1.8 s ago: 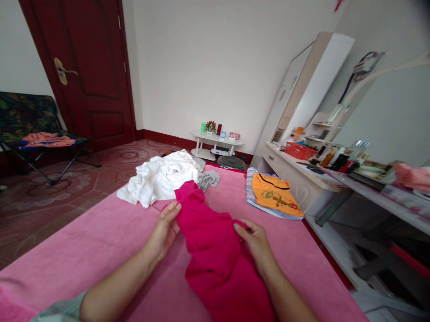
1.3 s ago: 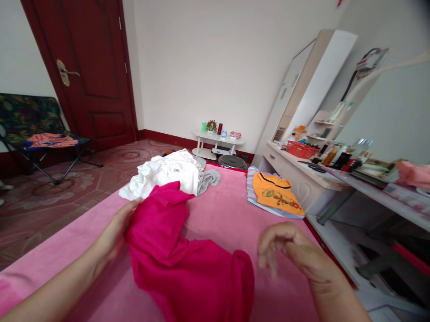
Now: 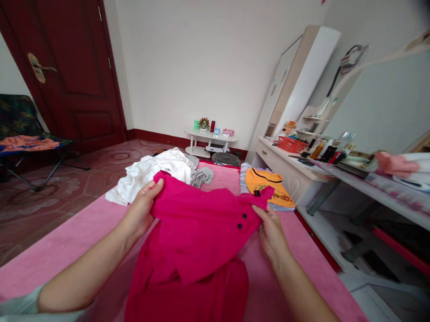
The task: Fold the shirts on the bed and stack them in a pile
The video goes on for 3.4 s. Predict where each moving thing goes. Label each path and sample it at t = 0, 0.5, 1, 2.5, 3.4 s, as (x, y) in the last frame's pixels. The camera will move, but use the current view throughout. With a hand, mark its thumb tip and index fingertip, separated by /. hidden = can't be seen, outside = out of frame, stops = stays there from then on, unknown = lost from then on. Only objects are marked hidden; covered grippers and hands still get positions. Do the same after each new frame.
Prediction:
magenta shirt: (198, 241) (196, 268) (217, 253) (212, 240) (212, 249)
left hand: (172, 184)/(173, 183) (177, 237)/(187, 222) (201, 212)/(204, 207) (180, 172)/(182, 161) (155, 268)/(170, 274)
right hand: (250, 205)/(252, 199) (241, 226)/(239, 217) (265, 201)/(262, 199) (247, 185)/(250, 171) outside

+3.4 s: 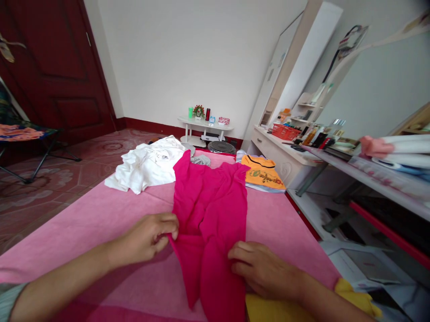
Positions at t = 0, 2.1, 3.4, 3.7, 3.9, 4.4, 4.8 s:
magenta shirt: (212, 224) (204, 219) (206, 245) (198, 239) (203, 219) (209, 224) (205, 225)
left hand: (161, 240)/(175, 244) (183, 167)/(174, 163) (162, 232)/(172, 230) unknown
right hand: (238, 282)/(234, 278) (236, 177)/(246, 174) (250, 232)/(243, 227) (258, 199)/(255, 201) (249, 187)/(244, 178) (259, 198)/(265, 188) (251, 183)/(254, 178)

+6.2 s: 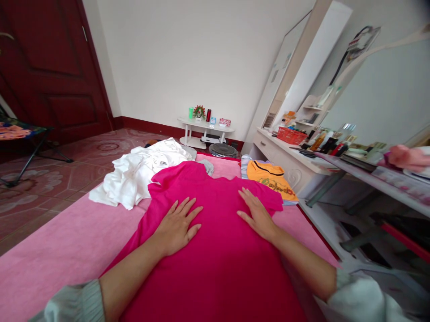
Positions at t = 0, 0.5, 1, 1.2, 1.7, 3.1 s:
magenta shirt: (208, 246) (214, 250) (211, 254) (210, 256) (198, 255) (189, 267)
left hand: (200, 225)/(203, 208) (200, 226)/(204, 210) (200, 225)/(203, 209) (200, 225)/(203, 209) (181, 196)/(184, 192) (106, 264)/(102, 272)
right hand: (243, 208)/(243, 191) (276, 210)/(280, 217) unknown

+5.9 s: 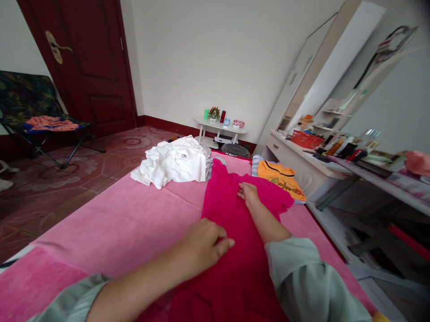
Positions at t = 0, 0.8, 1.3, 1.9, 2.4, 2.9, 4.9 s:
magenta shirt: (239, 241) (236, 221) (230, 225) (236, 263) (243, 280) (249, 294) (240, 248)
left hand: (229, 241)/(221, 252) (219, 223)/(228, 215) (219, 224)/(227, 215) (218, 229)/(226, 219) outside/(174, 314) outside (227, 218)/(235, 208)
right hand: (238, 185)/(241, 182) (236, 181)/(233, 173) (215, 177)/(220, 171) (233, 244)/(232, 223) outside outside (273, 181)/(272, 185)

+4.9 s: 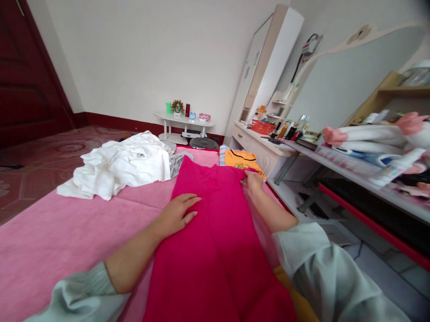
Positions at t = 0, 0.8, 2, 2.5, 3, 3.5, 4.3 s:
magenta shirt: (212, 237) (206, 257) (195, 225) (195, 216) (195, 217) (196, 216) (195, 224)
left hand: (195, 212)/(203, 200) (204, 206)/(215, 194) (183, 188)/(188, 187) (194, 195)/(200, 197) (194, 190)/(196, 184) (186, 185)/(191, 186) (186, 190)/(188, 181)
right hand: (236, 166)/(235, 170) (283, 320)/outside (216, 197)/(211, 197) (192, 177)/(196, 172) (204, 166)/(201, 164) (196, 163)/(195, 157) (206, 183)/(207, 174)

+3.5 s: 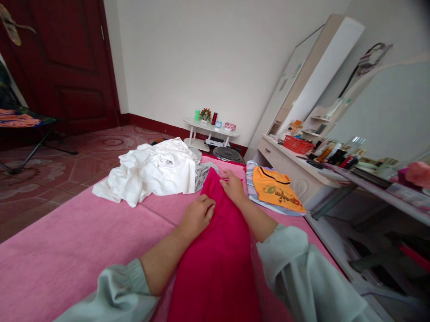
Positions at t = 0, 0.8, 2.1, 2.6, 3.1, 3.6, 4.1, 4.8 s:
magenta shirt: (218, 246) (215, 254) (237, 268) (224, 227) (220, 295) (219, 285) (223, 278) (220, 280)
left hand: (213, 207)/(218, 207) (210, 211)/(213, 200) (214, 232)/(213, 240) (216, 236)/(212, 230) (189, 280)/(189, 261) (244, 246)/(245, 246) (246, 221)/(245, 222) (245, 211)/(239, 199)
right hand: (224, 180)/(223, 172) (232, 204)/(233, 193) (260, 232)/(254, 235) (244, 245)/(241, 236) (264, 283)/(261, 282) (251, 225)/(249, 221) (250, 237)/(248, 232) (253, 218)/(253, 230)

